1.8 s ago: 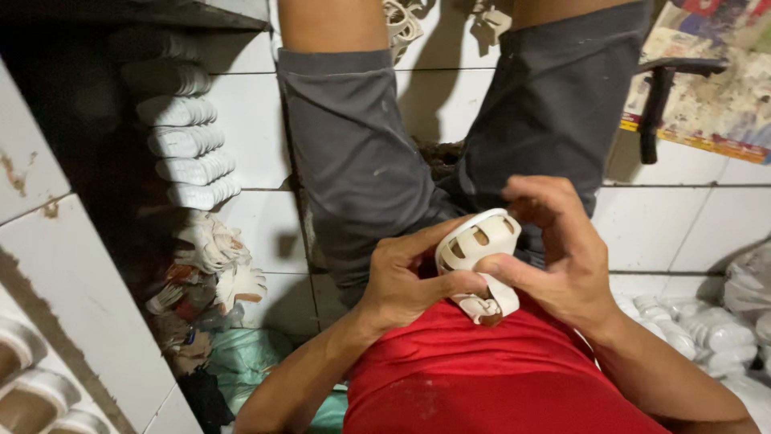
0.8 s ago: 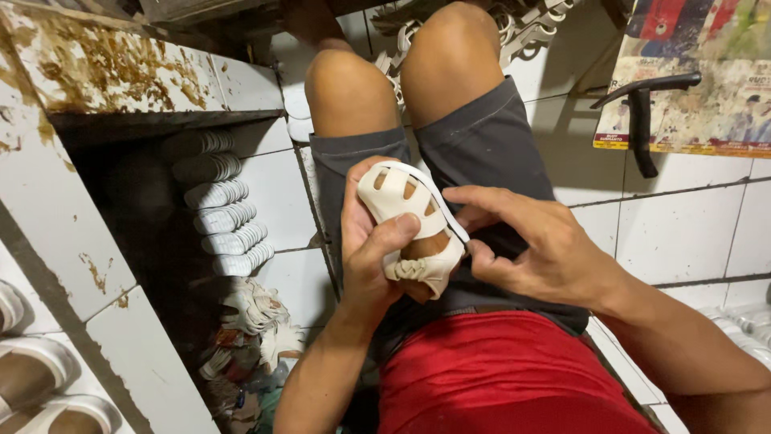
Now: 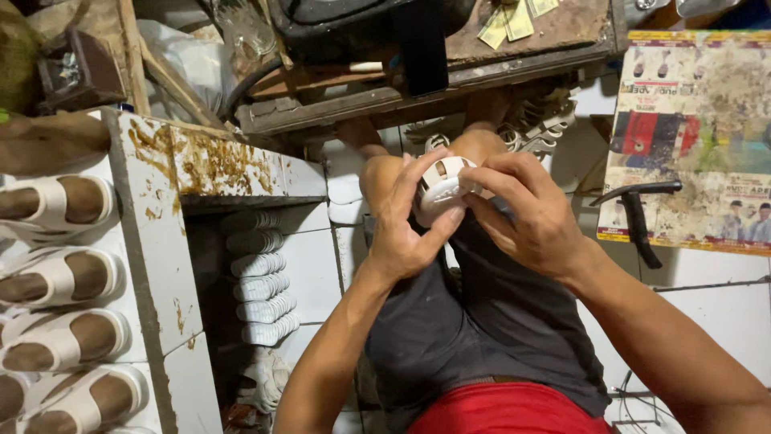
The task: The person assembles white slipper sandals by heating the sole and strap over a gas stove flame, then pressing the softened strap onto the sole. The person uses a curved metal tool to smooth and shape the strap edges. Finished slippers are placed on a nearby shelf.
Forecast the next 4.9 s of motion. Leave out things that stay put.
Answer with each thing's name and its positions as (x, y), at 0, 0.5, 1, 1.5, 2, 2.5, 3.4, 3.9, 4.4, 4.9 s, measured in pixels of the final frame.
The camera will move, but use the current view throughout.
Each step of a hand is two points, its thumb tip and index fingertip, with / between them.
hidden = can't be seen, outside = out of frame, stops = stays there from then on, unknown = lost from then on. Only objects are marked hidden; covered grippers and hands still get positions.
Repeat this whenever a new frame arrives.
white sandal on a brown last: (446, 189) (448, 200) (453, 283) (467, 318) (471, 314) (475, 324) (523, 300) (459, 270) stops
curved black metal hammer: (632, 203) (632, 203) (632, 203) (632, 203) (632, 203) (632, 203) (632, 203) (639, 202) (574, 239) (575, 256)
left hand: (460, 209)/(439, 155) (466, 213)/(443, 178) (426, 276)/(439, 220) (471, 340)/(460, 269) (488, 343)/(469, 273) (497, 355)/(474, 291) (494, 285)/(496, 255) (434, 260)/(437, 217) (448, 266)/(455, 228) (443, 261)/(457, 228)
right hand: (470, 202)/(476, 170) (475, 235)/(484, 198) (486, 329)/(480, 254) (502, 307)/(485, 277) (507, 309)/(502, 281) (515, 316)/(506, 293) (541, 340)/(529, 246) (626, 214)/(637, 191) (543, 237)/(520, 230) (518, 272)/(499, 255)

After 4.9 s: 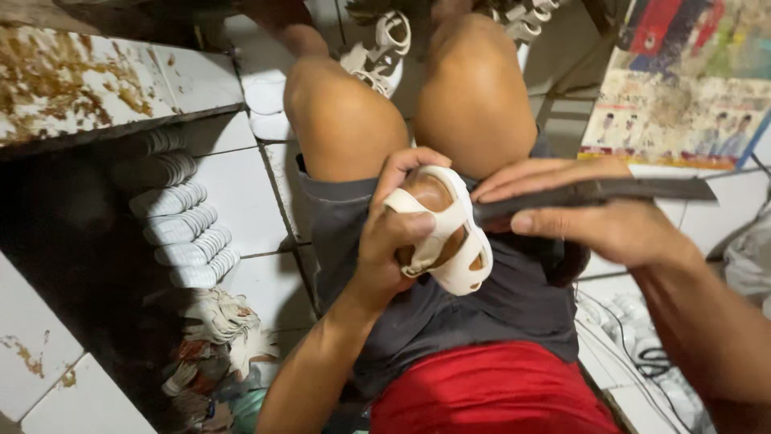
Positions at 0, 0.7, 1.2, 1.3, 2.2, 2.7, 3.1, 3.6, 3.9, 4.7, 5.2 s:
white sandal on a brown last: (441, 229) (435, 216) (424, 212) (424, 209) (460, 246) (448, 254) (453, 245) (450, 240) (449, 238) (440, 226) (440, 232)
curved black metal hammer: (587, 199) (590, 242) (579, 253) (578, 260) (585, 176) (594, 197) (600, 249) (595, 278) (594, 256) (581, 256) (583, 250)
left hand: (423, 219)/(437, 162) (403, 201)/(416, 144) (366, 183)/(393, 144) (359, 184)/(386, 150) (486, 281)/(464, 226) (462, 243)/(452, 215) (453, 220)/(454, 198) (453, 215)/(457, 195) (440, 210)/(454, 195) (442, 209)/(445, 183) (444, 212)/(446, 187)
right hand: (515, 223)/(491, 199) (534, 255)/(505, 230) (538, 261)/(499, 231) (540, 262)/(502, 226) (540, 221)/(498, 214) (529, 226)/(501, 202) (519, 239)/(501, 208) (520, 271)/(504, 241) (538, 269)/(511, 247) (514, 262)/(495, 235) (508, 237)/(498, 210)

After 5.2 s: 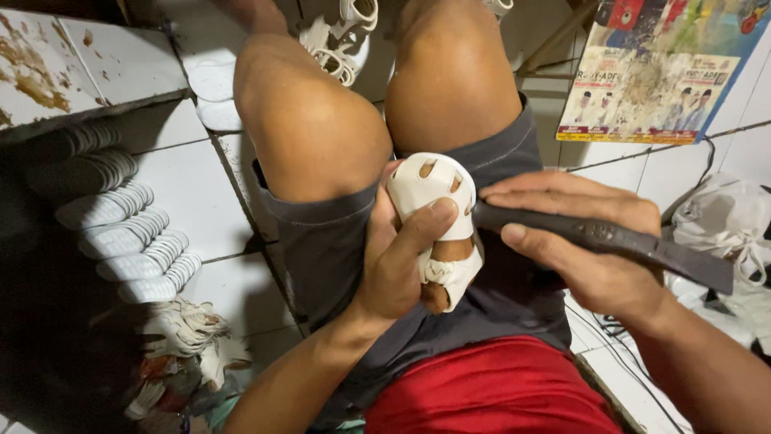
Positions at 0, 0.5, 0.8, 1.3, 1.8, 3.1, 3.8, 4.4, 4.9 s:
white sandal on a brown last: (437, 227) (440, 236) (442, 237) (452, 237) (472, 241) (398, 170) (389, 154) (400, 182) (410, 189)
curved black metal hammer: (595, 237) (619, 219) (609, 211) (634, 188) (674, 193) (614, 261) (622, 264) (605, 245) (612, 212)
left hand: (442, 205)/(439, 175) (447, 209)/(442, 182) (461, 222)/(444, 190) (481, 247)/(456, 203) (495, 260)/(471, 215) (401, 162)/(337, 107) (397, 147)/(355, 101) (421, 192)/(323, 120) (440, 208)/(344, 141)
right hand: (511, 227)/(498, 198) (523, 226)/(499, 193) (535, 220)/(508, 195) (551, 225)/(516, 196) (558, 232)/(517, 215) (558, 216)/(507, 186) (524, 231)/(495, 186) (524, 245)/(490, 216) (533, 229)/(499, 206)

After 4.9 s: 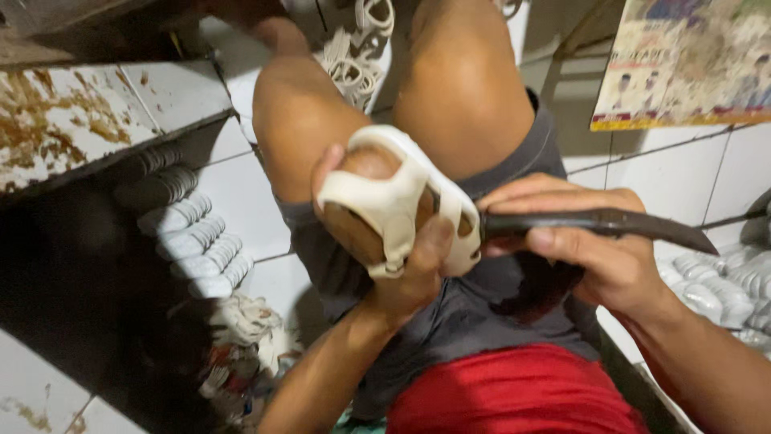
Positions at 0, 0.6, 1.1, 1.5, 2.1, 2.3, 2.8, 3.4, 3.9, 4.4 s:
white sandal on a brown last: (402, 203) (426, 203) (429, 232) (424, 231) (430, 236) (428, 236) (497, 241) (530, 248) (524, 317) (520, 345)
curved black metal hammer: (593, 229) (624, 186) (605, 193) (596, 201) (598, 200) (599, 208) (642, 51) (647, 83) stops
left hand: (433, 220)/(336, 160) (455, 232)/(383, 153) (427, 225)/(418, 163) (435, 225)/(428, 171) (441, 247)/(436, 188) (458, 250)/(450, 194) (536, 314)/(482, 177) (593, 313)/(530, 163) (579, 373)/(556, 296) outside/(470, 259)
right hand: (534, 239)/(499, 215) (542, 227)/(508, 207) (527, 229)/(498, 207) (510, 226)/(483, 203) (519, 224)/(493, 199) (508, 234)/(478, 212) (629, 54)/(642, 22) (522, 292)/(569, 239) (528, 360)/(518, 241) (518, 373)/(515, 260)

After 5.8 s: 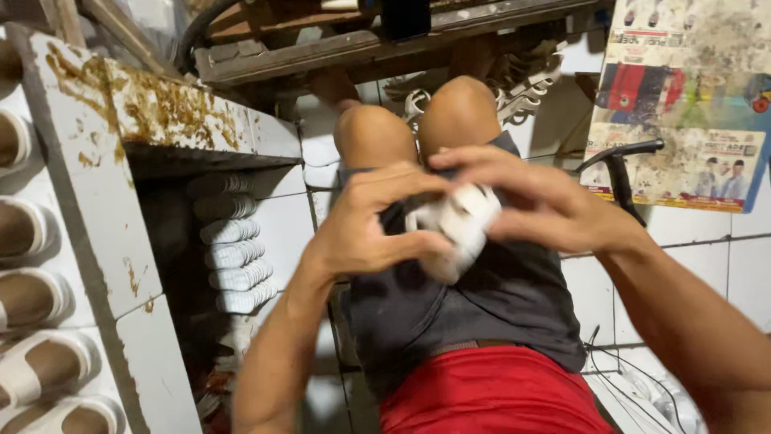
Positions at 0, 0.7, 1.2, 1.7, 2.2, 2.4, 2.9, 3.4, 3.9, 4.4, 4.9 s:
white sandal on a brown last: (455, 229) (419, 258) (429, 261) (466, 256) (454, 272) (466, 278) (486, 283) (492, 294) (501, 301) (454, 271) (461, 279)
left hand: (442, 246)/(452, 179) (407, 285)/(389, 202) (430, 268)/(383, 227) (483, 280)/(423, 234) (469, 299)/(417, 243) (463, 303)/(419, 250) (457, 307)/(426, 259) (458, 325)/(443, 267) (469, 325)/(459, 280) (435, 256)/(442, 229) (460, 267)/(451, 224)
right hand: (482, 222)/(448, 185) (477, 274)/(445, 228) (470, 324)/(452, 231) (497, 322)/(484, 238) (487, 334)/(481, 245) (496, 341)/(490, 248) (514, 346)/(503, 254) (521, 346)/(502, 255) (532, 348)/(502, 271) (500, 272)/(493, 263) (503, 281)/(506, 278)

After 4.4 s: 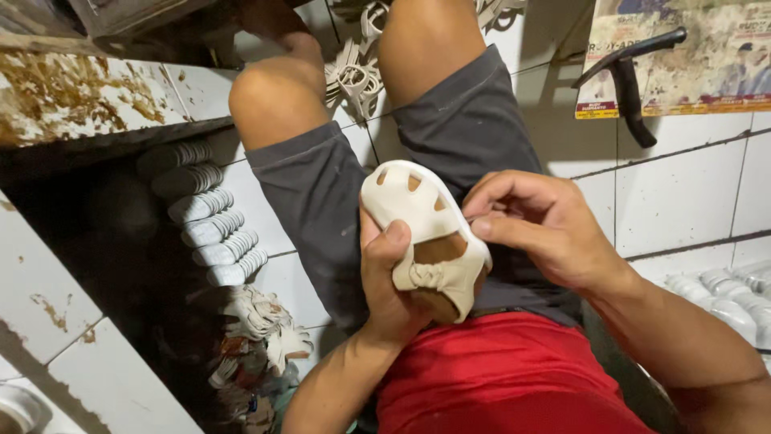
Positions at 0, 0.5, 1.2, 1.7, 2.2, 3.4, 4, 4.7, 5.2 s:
white sandal on a brown last: (425, 239) (434, 248) (473, 141) (732, 21) (724, 20) (248, 202) outside hidden hidden
left hand: (395, 231)/(407, 189) (427, 244)/(416, 183) (479, 180)/(425, 105) (477, 172)/(483, 135) (466, 164)/(474, 136) (244, 231)/(187, 171) outside unknown
right hand: (481, 231)/(472, 220) (485, 240)/(489, 237) (501, 211)/(520, 141) (705, 46)/(734, 56) (717, 39)/(735, 32) (381, 134)/(350, 108) (454, 8)/(422, 3) (425, 55)/(401, 35) (282, 346)/(160, 302)

